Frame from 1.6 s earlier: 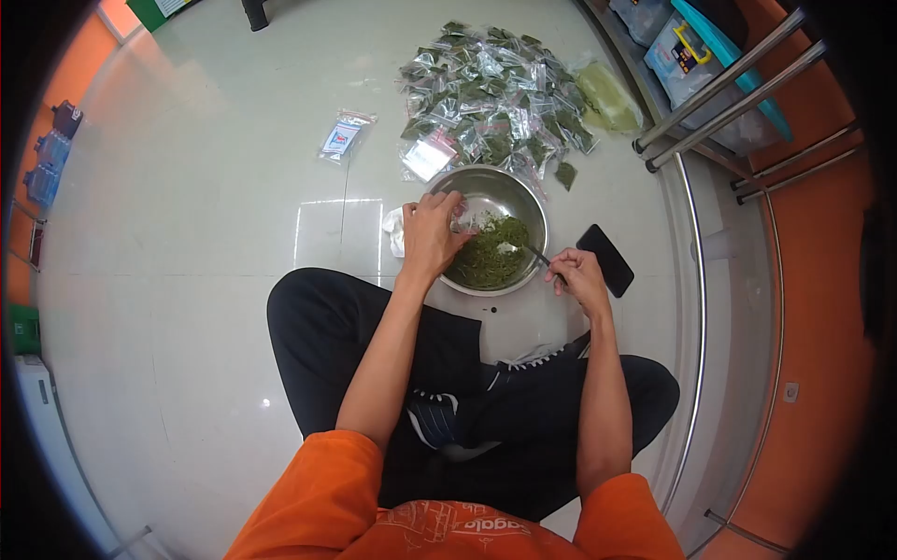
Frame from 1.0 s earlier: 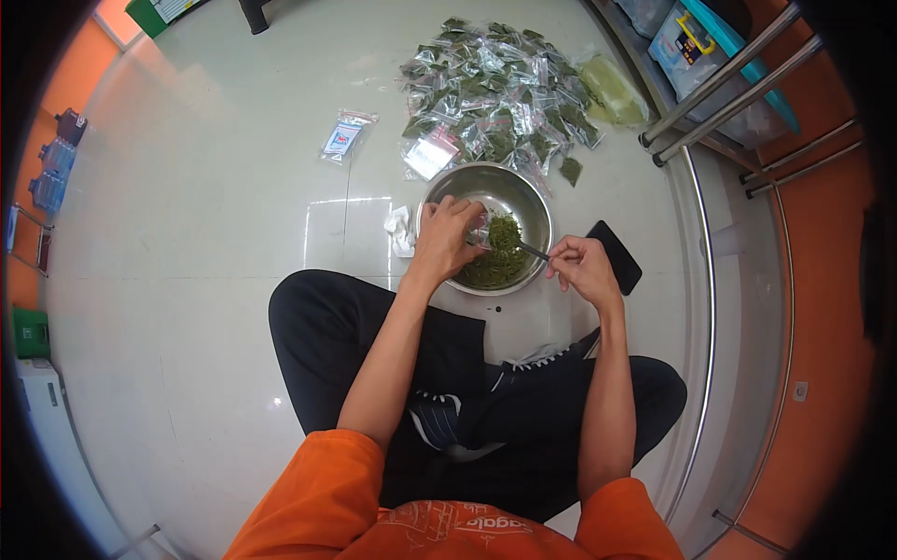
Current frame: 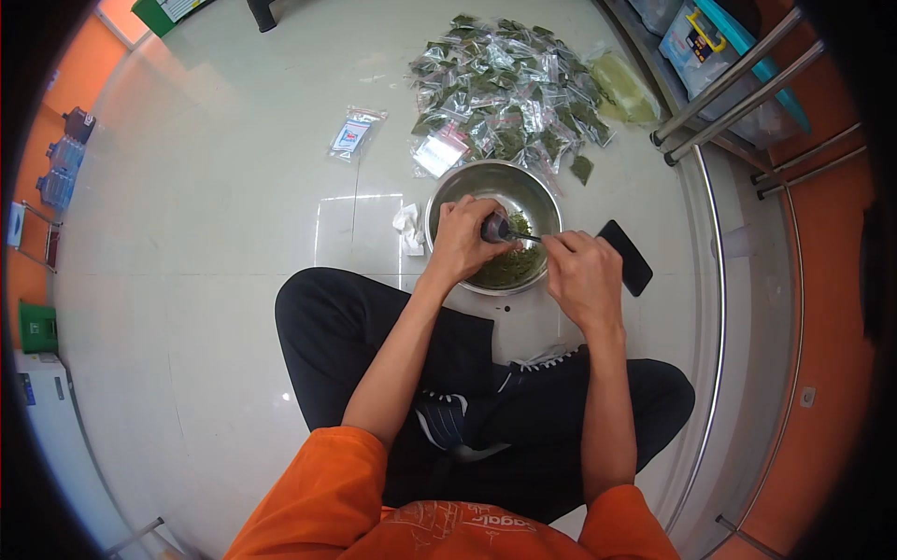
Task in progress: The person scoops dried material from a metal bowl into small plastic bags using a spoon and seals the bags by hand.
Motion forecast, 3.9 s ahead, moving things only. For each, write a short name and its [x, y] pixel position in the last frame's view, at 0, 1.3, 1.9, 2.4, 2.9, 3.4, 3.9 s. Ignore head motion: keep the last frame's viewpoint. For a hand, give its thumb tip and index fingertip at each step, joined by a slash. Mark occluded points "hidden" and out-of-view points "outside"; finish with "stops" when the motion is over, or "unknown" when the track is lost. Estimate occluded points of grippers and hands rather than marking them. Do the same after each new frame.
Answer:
small clear zip bag: [495, 230] [509, 228] [509, 234] [508, 241] [513, 242] [519, 238] [524, 237]
left hand: [513, 251]/[499, 221] [518, 225]/[511, 220] [522, 229]/[519, 229] [521, 234]/[519, 232] [510, 223]/[509, 225] stops
right hand: [554, 257]/[546, 245] [536, 225]/[534, 222] [533, 232]/[531, 231] [530, 232]/[527, 232] [532, 233]/[531, 232] stops

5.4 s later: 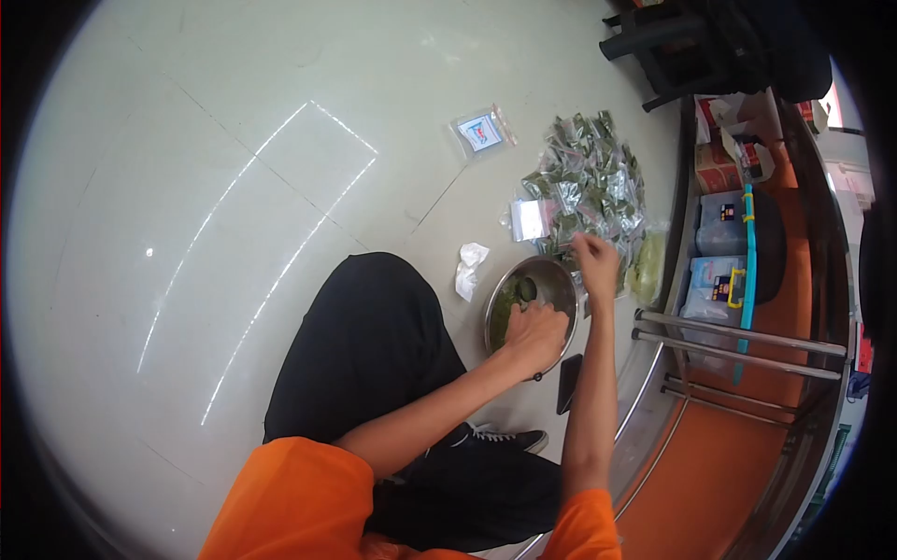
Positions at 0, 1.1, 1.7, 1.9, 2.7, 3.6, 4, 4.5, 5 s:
small clear zip bag: hidden [542, 217] [583, 232] [575, 258] [606, 399] [600, 393] [600, 390] [590, 387] [574, 386]
left hand: [557, 344]/[550, 333] [560, 347]/[548, 333] [553, 257]/[542, 243] [561, 251]/[555, 237] [592, 284]/[574, 253] [581, 393]/[575, 391] [578, 401]/[578, 399] [579, 394]/[568, 396] [556, 383]/[544, 396]
right hand: [577, 236]/[578, 234] [554, 218]/[559, 218] [595, 243]/[588, 240] [586, 264]/[580, 260] [602, 416]/[600, 408] [591, 422]/[601, 410] [588, 418]/[596, 405] [584, 410]/[583, 404] [586, 405]/[598, 398]

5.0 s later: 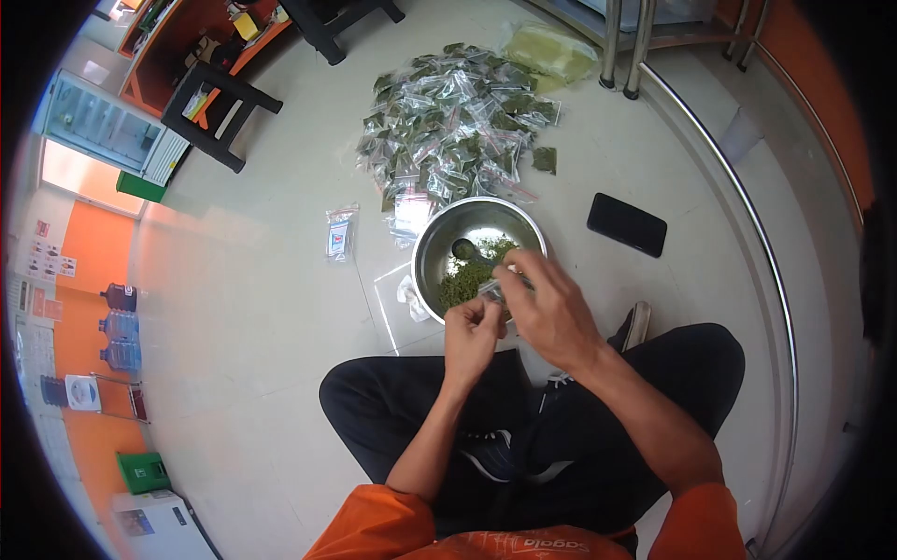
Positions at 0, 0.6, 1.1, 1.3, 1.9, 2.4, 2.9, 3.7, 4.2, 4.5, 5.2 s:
black spoon: [488, 262] [488, 262] [488, 262] [488, 262] [487, 262] [505, 287] [499, 300] [523, 264] [523, 260] [523, 261] [503, 257]
small clear zip bag: [492, 293] [509, 294] [510, 316] [507, 319] [429, 282] [431, 287] [426, 280] [404, 277] [402, 270] [412, 267] [437, 269]
left hand: [497, 301]/[505, 322] [524, 337]/[500, 286] [507, 320]/[506, 290] [506, 319]/[505, 286] [440, 272]/[430, 277] [442, 271]/[440, 282] [433, 266]/[426, 281] [413, 260]/[410, 272] [415, 260]/[400, 263] [425, 269]/[409, 266] [448, 285]/[431, 264]
right hand: [512, 296]/[511, 277] [517, 305]/[514, 298] [497, 327]/[502, 320] [493, 324]/[494, 309] [518, 282]/[514, 267] [545, 290]/[519, 281] [533, 304]/[519, 292] [557, 267]/[552, 269] [556, 265]/[551, 268] [557, 265]/[553, 267] [548, 261]/[540, 262]

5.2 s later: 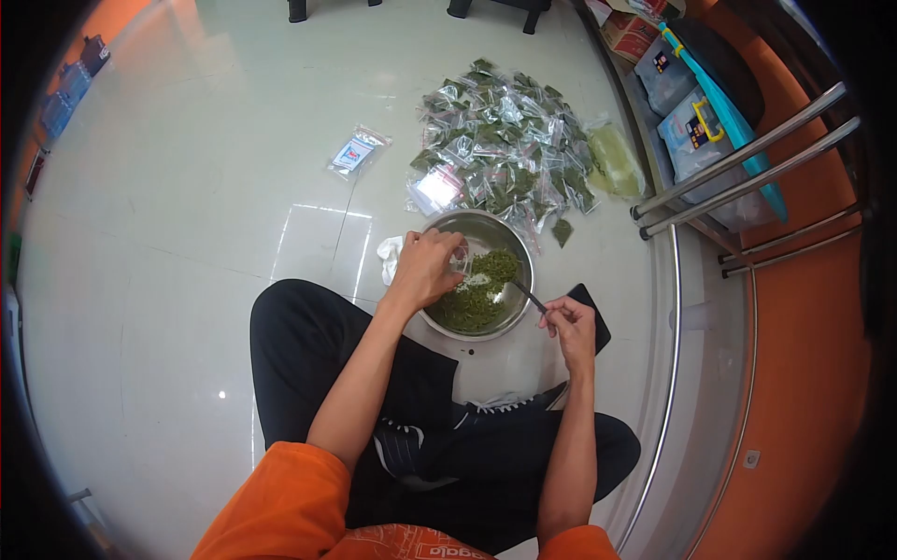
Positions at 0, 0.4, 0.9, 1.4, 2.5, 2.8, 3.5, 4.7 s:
black spoon: [520, 287] [511, 295] [497, 298] [525, 281] [480, 279] stops
small clear zip bag: [458, 258] [466, 270] [484, 278] [466, 260] [479, 291] [478, 293] [489, 294] [486, 300]
left hand: [457, 277]/[458, 250] [466, 294]/[474, 261] [478, 299]/[491, 271] [481, 275]/[472, 252] [510, 294]/[509, 291] [506, 294]/[505, 292] [504, 284]/[507, 280] [503, 299]/[497, 294]
right hand: [549, 313]/[542, 310] [546, 317]/[541, 313] [521, 318]/[519, 306] [565, 312]/[561, 299] [522, 295]/[519, 291] [517, 295]/[516, 291] [523, 293]/[523, 293] [510, 307]/[515, 307]

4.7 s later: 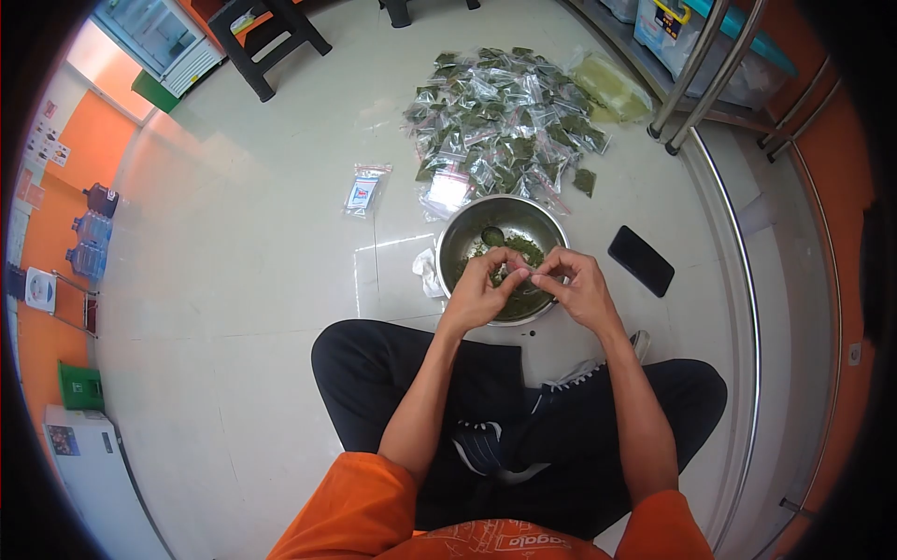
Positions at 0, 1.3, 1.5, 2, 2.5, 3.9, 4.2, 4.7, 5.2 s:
small clear zip bag: [526, 279] [559, 256] [565, 188] [577, 200] [587, 211] stops
small clear zip bag: hidden hidden hidden [444, 190] [442, 170] [529, 269] [536, 268] [540, 297] [531, 272]
left hand: [527, 274]/[521, 272] [523, 272]/[515, 239] [490, 235]/[477, 218] [505, 274]/[508, 262] [465, 230]/[461, 221] [537, 276]/[535, 284] [538, 284]/[538, 291] [539, 316]/[526, 320] [528, 289]/[519, 310]
right hand: [536, 279]/[541, 278] [539, 279]/[541, 271] [557, 187]/[554, 182] [446, 184]/[448, 164] [448, 155]/[451, 151] [542, 276]/[543, 273] [558, 261]/[557, 256] [549, 304]/[535, 295] [551, 289]/[534, 275]

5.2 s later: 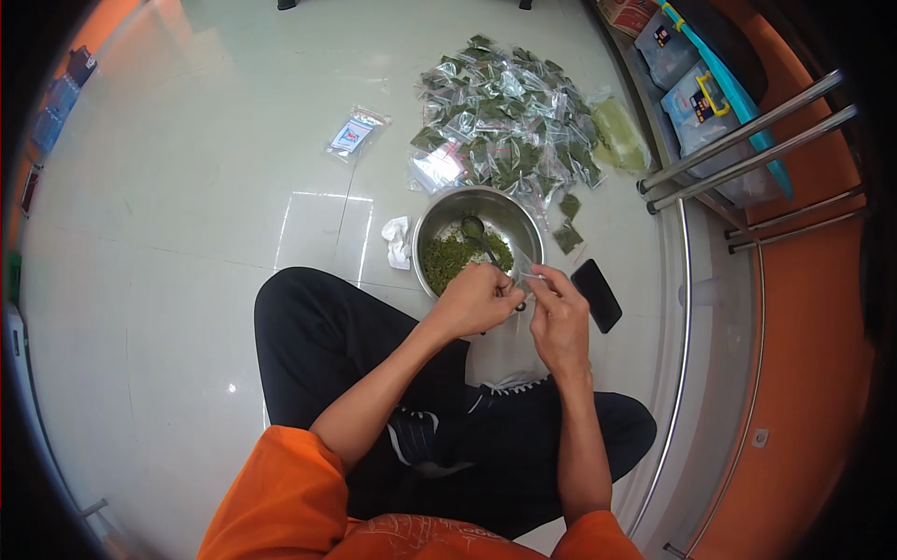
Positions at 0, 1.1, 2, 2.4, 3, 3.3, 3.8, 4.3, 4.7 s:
black spoon: [489, 253] [489, 253] [489, 253] [489, 253] [489, 253] [489, 253] [483, 264] [514, 282] [502, 283]
small clear zip bag: [524, 277] [519, 283] [524, 303] [527, 295] [515, 289] [430, 226] [439, 230] stops
left hand: [516, 293]/[498, 309] [513, 281]/[511, 275] [525, 318]/[530, 298] [513, 305]/[530, 281] [513, 289]/[518, 268] [451, 220]/[429, 218] [461, 226]/[434, 237] [463, 230]/[440, 241] [464, 229]/[443, 244]
right hand: [539, 299]/[528, 281] [528, 307]/[516, 290] [529, 311]/[520, 298] [518, 302]/[514, 291] [524, 295]/[521, 273] [504, 278]/[508, 259] [514, 288]/[496, 270] [540, 297]/[525, 287] [529, 294]/[516, 286]

